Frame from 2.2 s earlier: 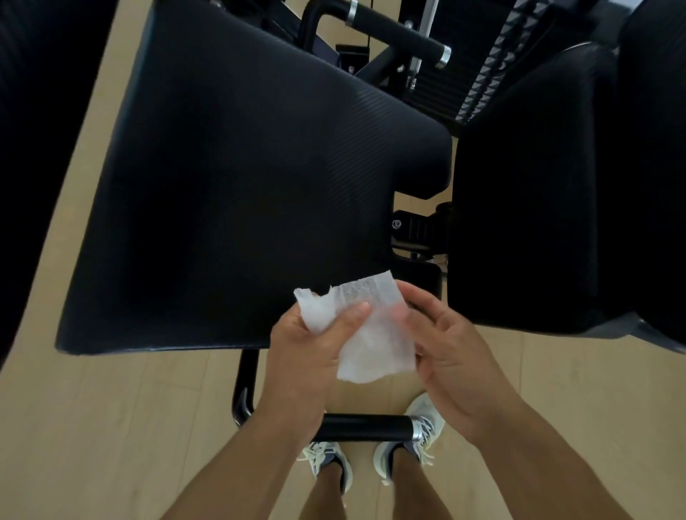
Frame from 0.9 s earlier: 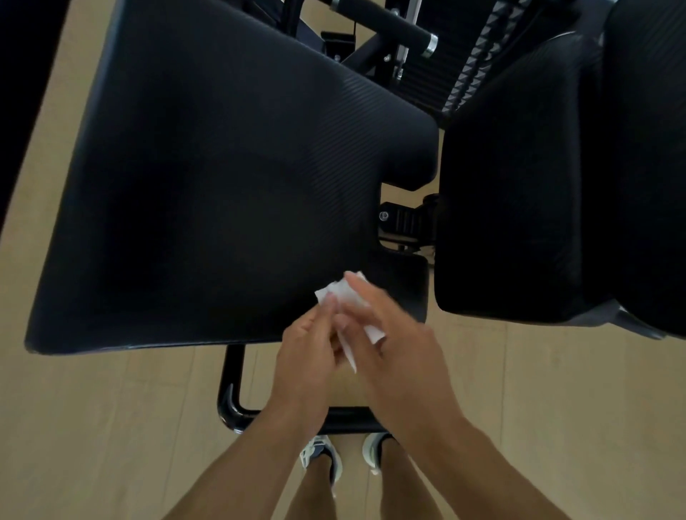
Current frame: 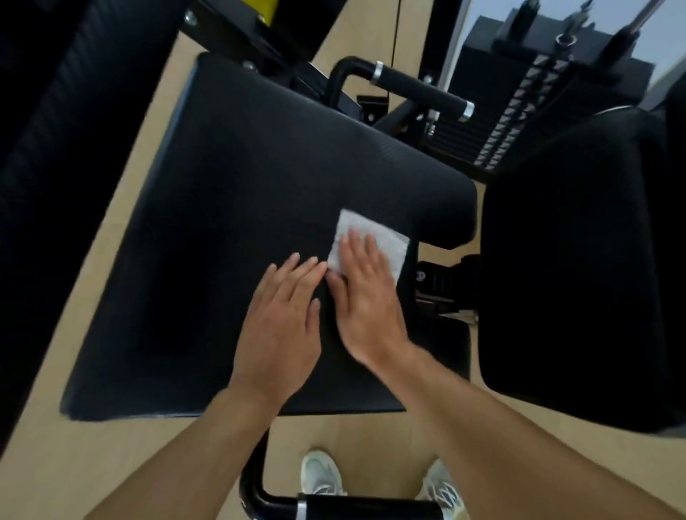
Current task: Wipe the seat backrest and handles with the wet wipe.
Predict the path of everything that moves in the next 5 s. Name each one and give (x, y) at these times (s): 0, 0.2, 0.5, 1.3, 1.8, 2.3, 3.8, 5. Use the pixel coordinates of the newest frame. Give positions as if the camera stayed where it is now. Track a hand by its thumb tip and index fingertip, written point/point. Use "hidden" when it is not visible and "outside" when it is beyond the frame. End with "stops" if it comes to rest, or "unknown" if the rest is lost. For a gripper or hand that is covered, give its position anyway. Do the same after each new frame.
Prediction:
white wet wipe: (369, 247) (366, 242) (282, 215) (340, 170) (438, 190) (464, 182) (214, 168) (371, 194)
left hand: (313, 300)/(317, 264) (328, 301)/(319, 254) (323, 287)/(272, 240) (357, 306)/(305, 248) (354, 304)/(313, 252) (354, 303)/(314, 253) (349, 311)/(315, 271) (344, 313)/(319, 269)
right hand: (336, 271)/(342, 236) (346, 276)/(343, 236) (280, 278)/(259, 232) (319, 193)/(314, 161) (418, 201)/(424, 176) (448, 188)/(457, 168) (216, 208)/(190, 175) (356, 223)/(353, 191)

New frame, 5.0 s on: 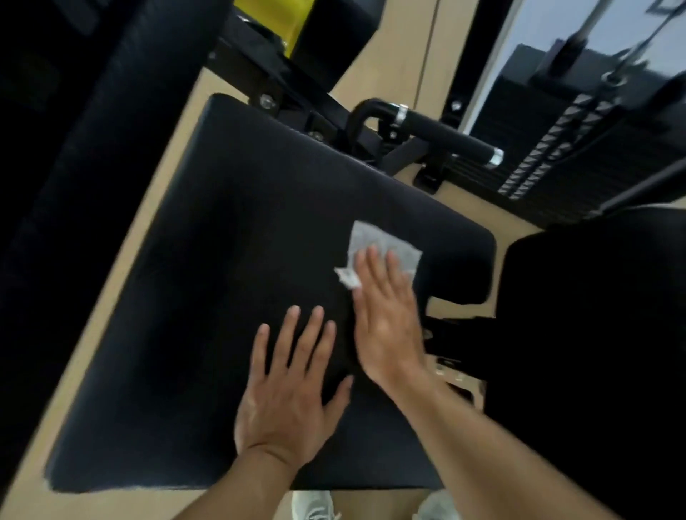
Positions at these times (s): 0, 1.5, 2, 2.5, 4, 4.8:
white wet wipe: (381, 255) (394, 124) (406, 122) (412, 124) (419, 122) (411, 125)
left hand: (342, 380)/(320, 326) (372, 305)/(353, 289) (389, 140)/(379, 99) (393, 153)/(390, 106) (395, 155)/(394, 102) (388, 159)/(393, 100)
right hand: (362, 286)/(361, 248) (408, 122)/(398, 111) (418, 112)/(411, 101) (410, 122)/(411, 105) (406, 138)/(418, 119) (411, 127)/(405, 67)

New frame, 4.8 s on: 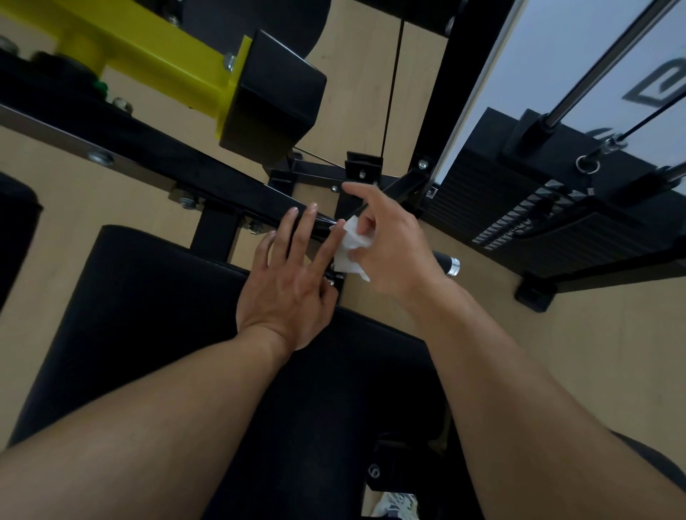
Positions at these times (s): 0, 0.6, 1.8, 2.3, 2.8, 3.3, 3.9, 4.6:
white wet wipe: (353, 249) (385, 246) (384, 252) (391, 253) (384, 252) (357, 239) (377, 242) (347, 233)
left hand: (329, 279)/(332, 218) (324, 279)/(326, 213) (327, 278)/(320, 214) stops
right hand: (353, 250)/(344, 183) (378, 215)/(399, 220) (396, 237)/(381, 229) (417, 245)/(407, 246) (405, 236)/(398, 253) (362, 252)/(373, 234) (373, 252)/(376, 249) (326, 248)/(349, 233)

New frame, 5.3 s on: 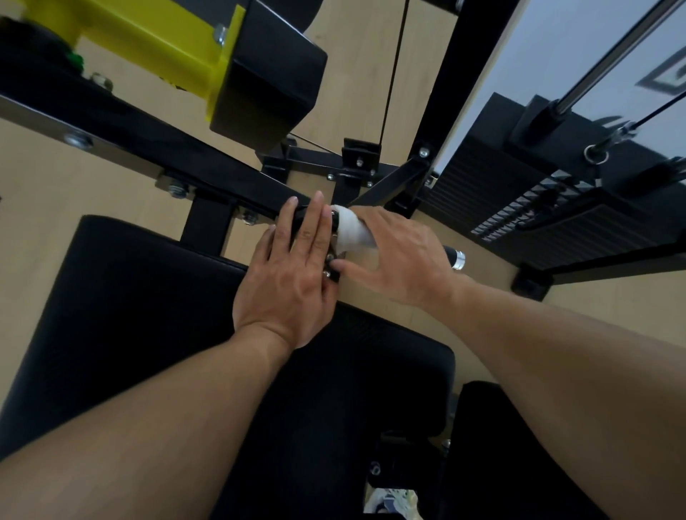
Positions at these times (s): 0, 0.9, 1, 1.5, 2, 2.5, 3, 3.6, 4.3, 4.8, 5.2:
white wet wipe: (353, 229) (381, 235) (357, 229) (386, 239) (373, 237) (381, 233) (372, 235) (334, 223) (346, 224) (342, 225) (368, 233)
right hand: (332, 259)/(350, 214) (372, 247)/(377, 242) (343, 239)/(351, 231) (373, 248)/(373, 231) (343, 266)/(364, 216) (363, 239)/(358, 205) (360, 231)/(360, 211) (338, 216)/(340, 226) (333, 235)/(346, 221) (330, 236)/(344, 224) (364, 247)/(369, 225)

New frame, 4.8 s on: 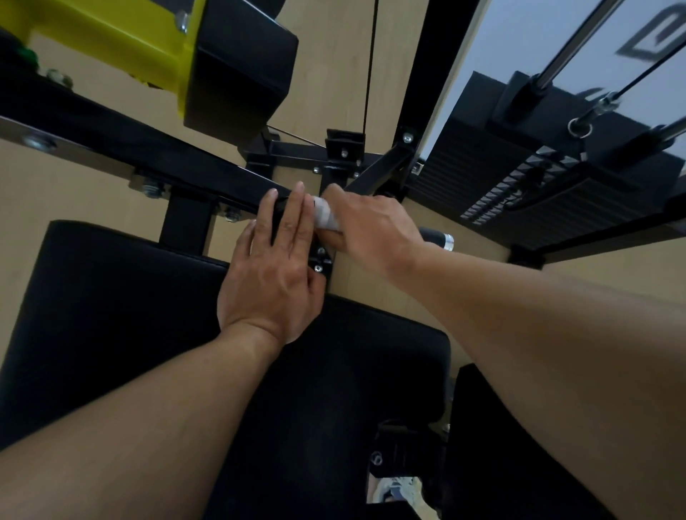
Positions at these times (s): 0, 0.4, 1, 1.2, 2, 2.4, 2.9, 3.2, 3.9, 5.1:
white wet wipe: (326, 214) (354, 222) (435, 239) (404, 290) (170, 377) (360, 361) (413, 333) (233, 451) outside (264, 481)
left hand: (313, 266)/(302, 197) (310, 266)/(299, 197) (317, 264)/(300, 196) (328, 256)/(302, 191) (153, 490)/(140, 431) (147, 512)/(139, 452) outside/(168, 493) outside outside outside
right hand: (314, 227)/(327, 213) (350, 237)/(354, 213) (450, 269)/(454, 246) (421, 317)/(420, 288) (142, 425)/(142, 345) (336, 359)/(371, 323) (406, 341)/(438, 320) (213, 472)/(224, 410) outside (237, 501)/(251, 426)

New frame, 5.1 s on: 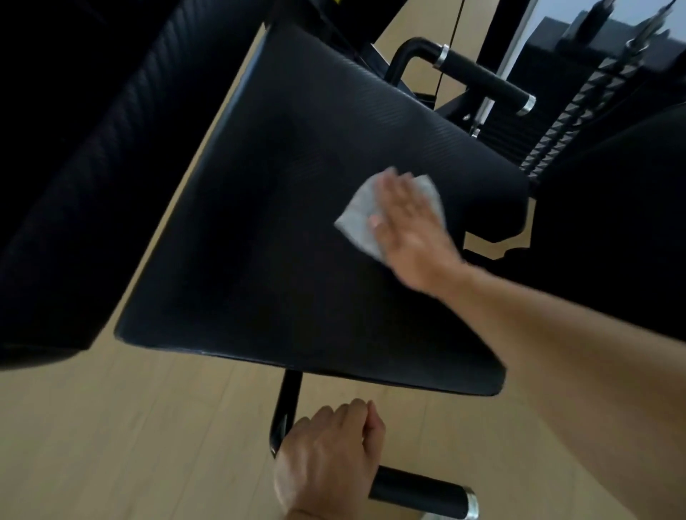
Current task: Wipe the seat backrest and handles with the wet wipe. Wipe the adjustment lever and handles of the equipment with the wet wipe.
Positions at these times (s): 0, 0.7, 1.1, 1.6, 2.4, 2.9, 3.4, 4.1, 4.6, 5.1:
white wet wipe: (388, 217) (448, 380) (320, 519) (373, 455) (325, 455) (450, 495) outside hidden hidden hidden
left hand: (366, 402)/(357, 437) (362, 410)/(353, 448) (203, 479)/outside outside (279, 502)/(291, 444) (288, 514)/(293, 441) outside unknown
right hand: (372, 213)/(381, 177) (460, 395)/(433, 368) (331, 518)/(322, 461) (373, 458)/(381, 479) (317, 467)/(335, 480) (419, 507)/(447, 488) outside unknown

